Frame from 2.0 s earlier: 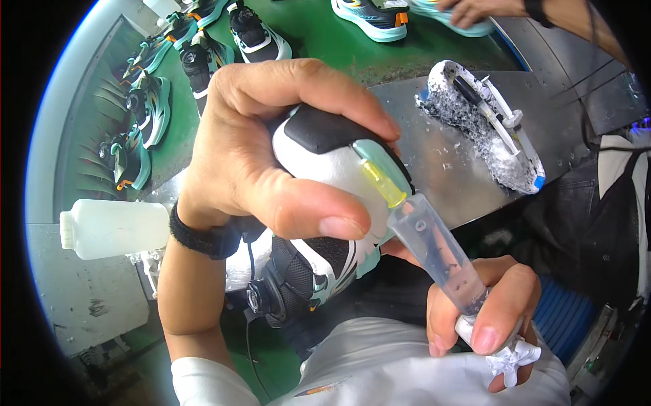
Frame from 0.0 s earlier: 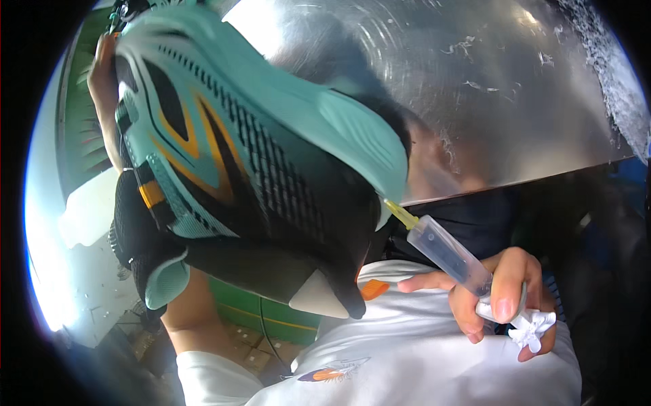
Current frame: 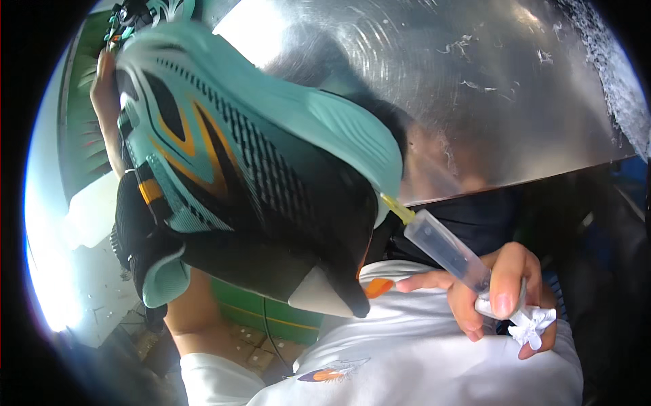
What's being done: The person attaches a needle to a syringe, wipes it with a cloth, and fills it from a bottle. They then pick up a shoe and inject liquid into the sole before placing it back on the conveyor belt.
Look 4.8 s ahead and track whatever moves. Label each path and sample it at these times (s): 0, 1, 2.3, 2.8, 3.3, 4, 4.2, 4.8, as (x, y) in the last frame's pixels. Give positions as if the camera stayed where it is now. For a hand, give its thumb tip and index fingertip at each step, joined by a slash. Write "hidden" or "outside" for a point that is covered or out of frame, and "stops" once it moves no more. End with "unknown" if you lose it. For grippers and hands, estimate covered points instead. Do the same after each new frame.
clear syringe with yellow needle: (449, 252) (418, 239) (436, 300) (458, 328) (495, 332) (489, 312) (477, 315) (468, 315)
black, white and mint sneaker: (254, 173) (257, 210) (277, 158) (307, 161) (358, 146) (365, 119) (358, 101) (328, 83)
left hand: (108, 132)/(137, 87) (245, 299)/(250, 261) (323, 293)/(356, 242) (396, 303)/(428, 202) (472, 301)/(508, 189) (515, 261)/(537, 199) (501, 228)/(529, 181) (495, 277)/(524, 213)
right hand: (532, 358)/(508, 315) (497, 345)/(476, 280) (473, 387)/(461, 358) outside/(476, 381) (494, 400)/(500, 399) (460, 391)/(459, 366) (443, 383)/(446, 361) (430, 382)/(440, 375)

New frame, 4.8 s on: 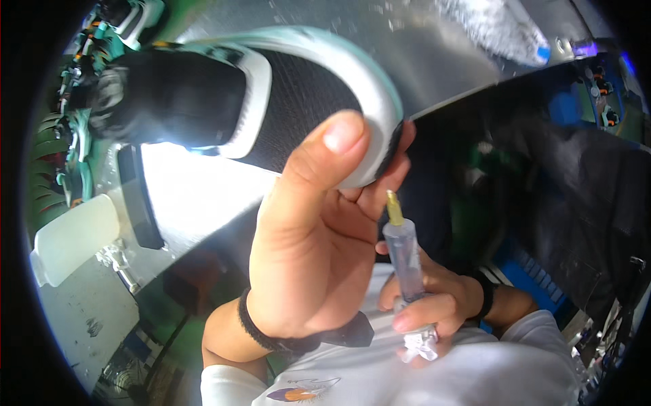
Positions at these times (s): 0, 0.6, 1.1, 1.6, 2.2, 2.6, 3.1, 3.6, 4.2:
clear syringe with yellow needle: (405, 262) outside outside outside hidden hidden (207, 166) (239, 154) (347, 189)
black, white and mint sneaker: (249, 101) outside outside outside outside outside hidden hidden hidden
black, white and mint sneaker: hidden hidden outside (199, 66) hidden hidden hidden (121, 113) (204, 152)
right hand: (400, 356)/(394, 327) (549, 109)/outside (521, 149)/outside (596, 315)/(537, 7) unknown

